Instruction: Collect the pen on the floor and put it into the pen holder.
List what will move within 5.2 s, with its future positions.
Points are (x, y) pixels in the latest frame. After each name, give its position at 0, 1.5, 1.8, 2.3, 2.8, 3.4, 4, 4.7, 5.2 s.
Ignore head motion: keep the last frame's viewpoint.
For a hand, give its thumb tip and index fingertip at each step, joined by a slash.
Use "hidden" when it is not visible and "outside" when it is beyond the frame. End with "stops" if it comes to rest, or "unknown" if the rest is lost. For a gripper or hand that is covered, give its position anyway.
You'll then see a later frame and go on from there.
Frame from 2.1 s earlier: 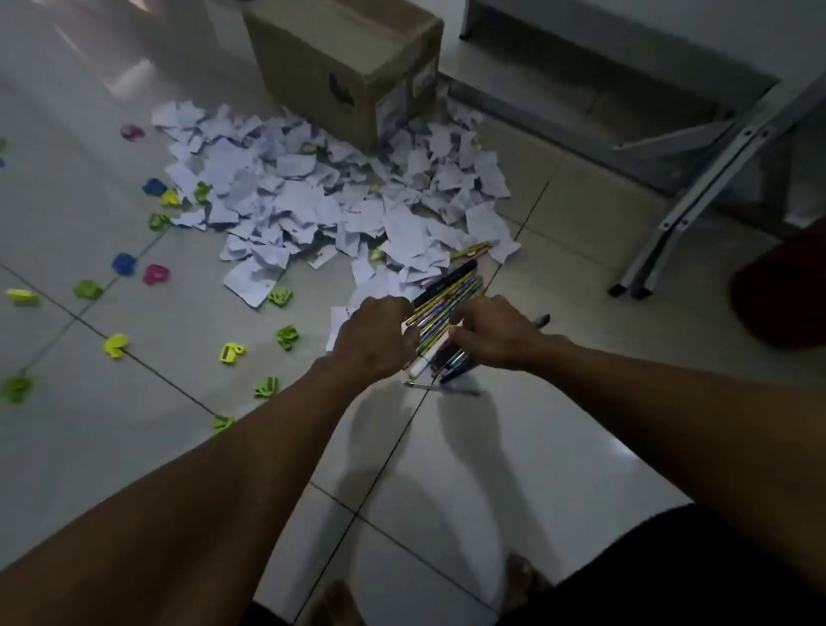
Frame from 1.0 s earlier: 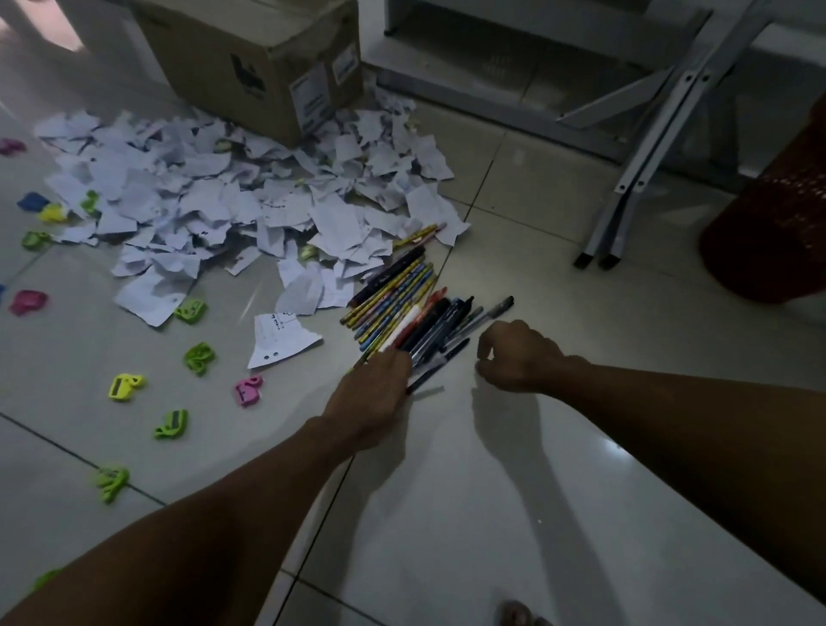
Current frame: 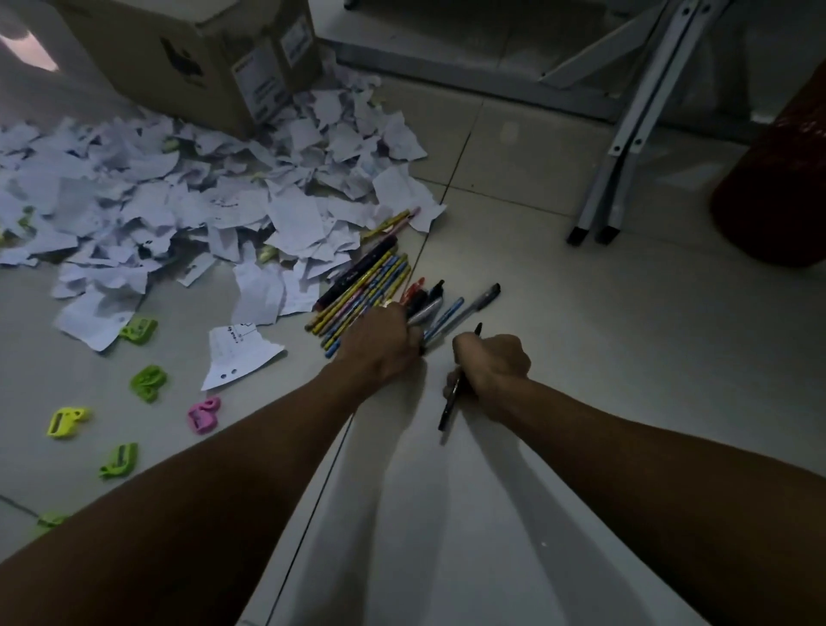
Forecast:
bunch of dark pens and markers: (419, 310) (338, 311) (335, 317) (404, 325) (414, 326) (354, 297) (354, 294) (418, 302) (285, 313)
bunch of pens with white marker: (460, 378) (470, 351) (470, 347) (465, 346) (490, 359) (462, 327) (463, 331) (472, 329) (432, 334)
left hand: (417, 320)/(403, 328) (367, 327)/(363, 329) (364, 334)/(362, 337) (398, 338)/(380, 328) (404, 346)/(389, 325) (380, 309)/(376, 328) (385, 296)/(383, 308) (407, 319)/(393, 315) (322, 308)/(331, 314)
right hand: (459, 351)/(459, 363) (427, 329)/(462, 341) (452, 337)/(467, 335) (456, 342)/(480, 326) (480, 334)/(475, 342) (418, 309)/(454, 314) (460, 300)/(451, 316) (437, 339)/(460, 335) (414, 331)/(434, 322)

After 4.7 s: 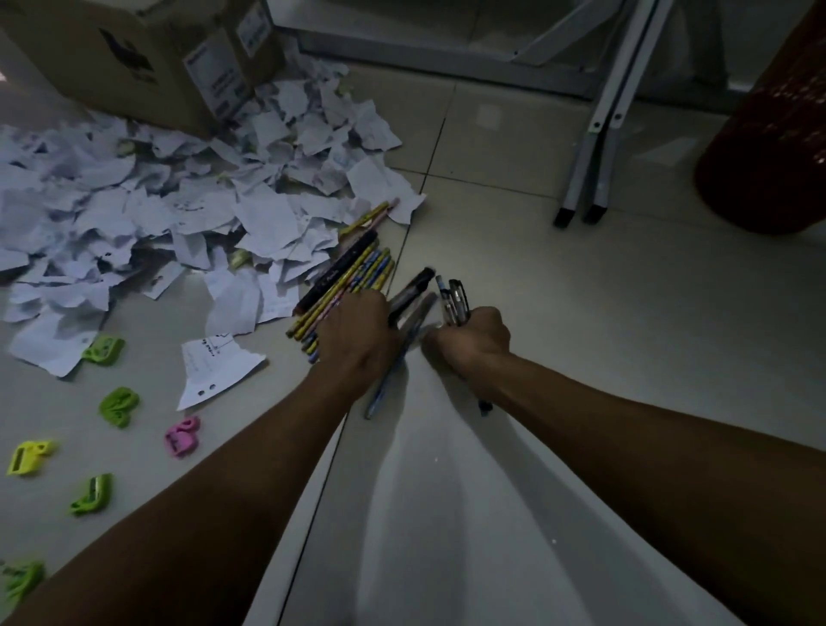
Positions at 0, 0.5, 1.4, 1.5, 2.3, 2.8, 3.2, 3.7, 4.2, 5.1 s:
bunch of dark pens and markers: (403, 298) (269, 317) (227, 361) (228, 360) (334, 250) (308, 239) (234, 309) (233, 344) (243, 344) (220, 313)
bunch of pens with white marker: (462, 323) (427, 328) (393, 349) (392, 355) (431, 314) (420, 295) (370, 286) (360, 287) (359, 326) (370, 338)
left hand: (393, 317)/(378, 313) (301, 312)/(311, 318) (265, 349)/(258, 352) (268, 343)/(261, 350) (331, 275)/(301, 258) (313, 265)/(304, 265) (276, 296)/(280, 300) (270, 321)/(278, 348) (280, 317)/(289, 341) (263, 307)/(254, 307)
right hand: (426, 336)/(450, 329) (401, 329)/(421, 317) (336, 335)/(374, 332) (355, 342)/(382, 337) (398, 298)/(410, 302) (368, 294)/(397, 298) (364, 301)/(373, 283) (338, 319)/(346, 306) (343, 331)/(335, 326) (365, 342)/(365, 328)

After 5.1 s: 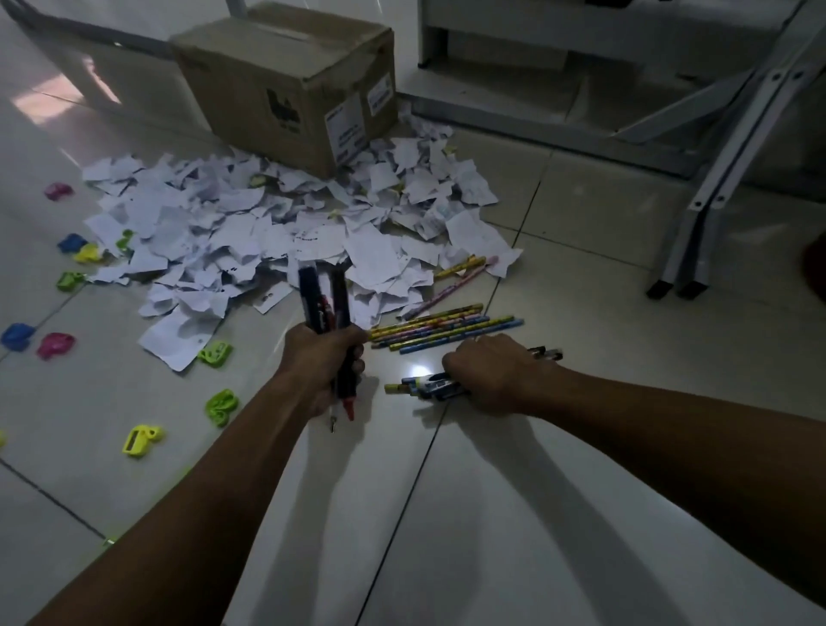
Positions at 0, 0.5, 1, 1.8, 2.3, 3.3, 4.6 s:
bunch of dark pens and markers: (330, 336) (441, 309) (465, 318) (478, 335) (483, 283) hidden hidden
bunch of pens with white marker: (458, 381) (552, 348) (582, 364) (581, 370) (587, 351) hidden hidden
left hand: (368, 336)/(359, 335) (440, 351)/(419, 318) (456, 338)/(446, 321) (470, 341)/(461, 319) (512, 312)/(505, 306) unknown
right hand: (453, 383)/(453, 370) (525, 329)/(519, 335) (549, 323)/(548, 341) (554, 330)/(550, 346) (562, 316)/(559, 319) unknown

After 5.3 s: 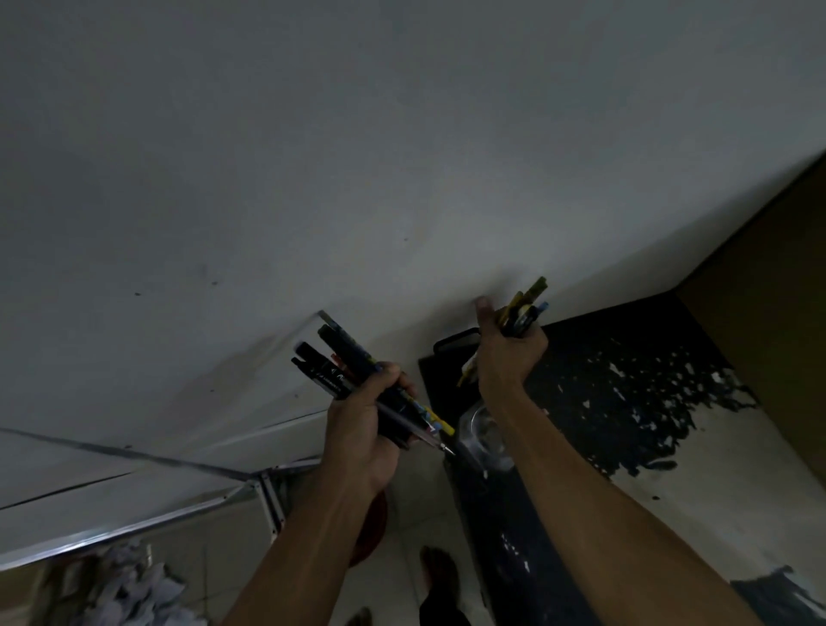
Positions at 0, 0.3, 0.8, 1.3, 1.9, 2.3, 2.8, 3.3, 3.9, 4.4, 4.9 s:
bunch of dark pens and markers: (370, 385) (374, 381) (387, 372) (387, 345) (412, 337) (457, 333) (469, 339) (464, 347) (466, 339) stops
bunch of pens with white marker: (510, 325) (505, 332) (488, 349) (482, 351) (489, 350) (487, 341) (495, 339) (488, 346) (495, 329) stops
left hand: (405, 371)/(399, 372) (410, 365)/(403, 366) (421, 354)/(413, 358) (423, 330)/(421, 332) (444, 323)/(435, 327) (477, 327)/(453, 323) (484, 349)/(461, 320) (450, 350)/(433, 328) (449, 335)/(457, 325) (440, 336)/(430, 330) (376, 366)/(356, 344)
right hand: (483, 301)/(492, 310) (483, 312)/(491, 314) (503, 316)/(490, 315) (495, 314)/(481, 322) (501, 320)/(489, 315) (494, 321)/(480, 319) (504, 305)/(474, 308) (502, 312)/(485, 313) (467, 326)/(475, 305) (491, 317)/(520, 293) (446, 333)/(468, 299)

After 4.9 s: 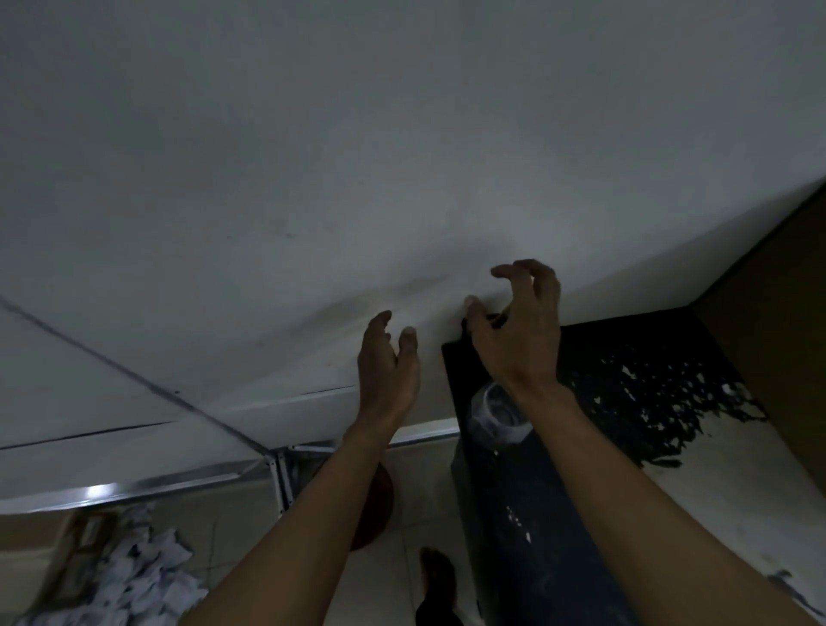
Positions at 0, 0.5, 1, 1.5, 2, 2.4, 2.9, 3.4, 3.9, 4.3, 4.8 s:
left hand: (407, 326)/(389, 309) (79, 555)/(66, 523) outside outside outside outside outside outside outside outside outside
right hand: (472, 299)/(493, 273) (198, 489)/(207, 461) outside outside outside outside outside outside outside outside outside

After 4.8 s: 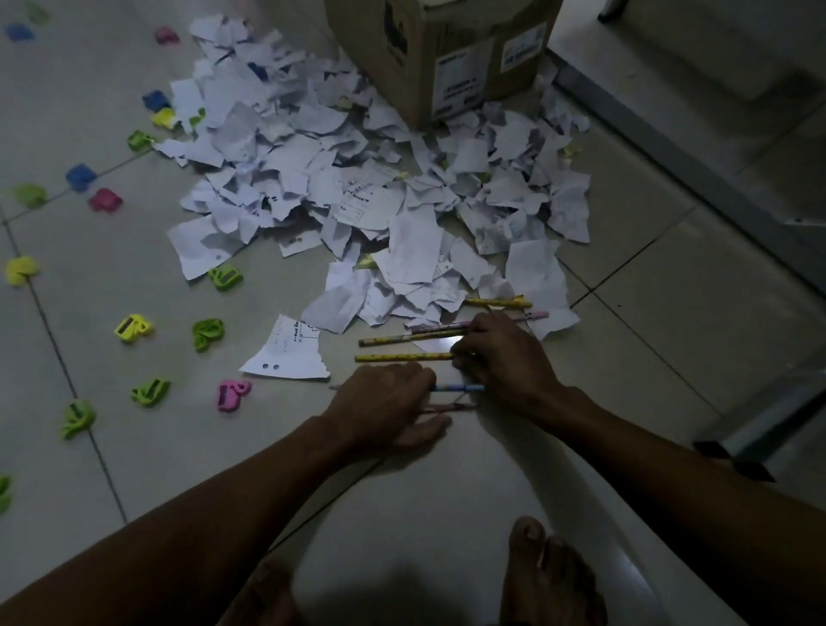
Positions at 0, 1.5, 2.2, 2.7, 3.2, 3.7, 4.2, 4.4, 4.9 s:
bunch of colored pencils: (439, 391) (471, 261) (509, 225) (452, 161) (470, 135) outside hidden hidden hidden
yellow and pink pencils: (475, 323) (457, 344) (479, 330) (562, 237) (534, 212) (782, 73) hidden hidden hidden
left hand: (449, 413)/(424, 393) (474, 286)/(458, 285) (506, 246)/(501, 240) (461, 116)/(478, 131) (490, 112)/(489, 125) outside unknown
right hand: (456, 358)/(450, 352) (472, 329)/(469, 328) (528, 310)/(512, 307) (567, 230)/(557, 237) (536, 189)/(520, 191) outside unknown

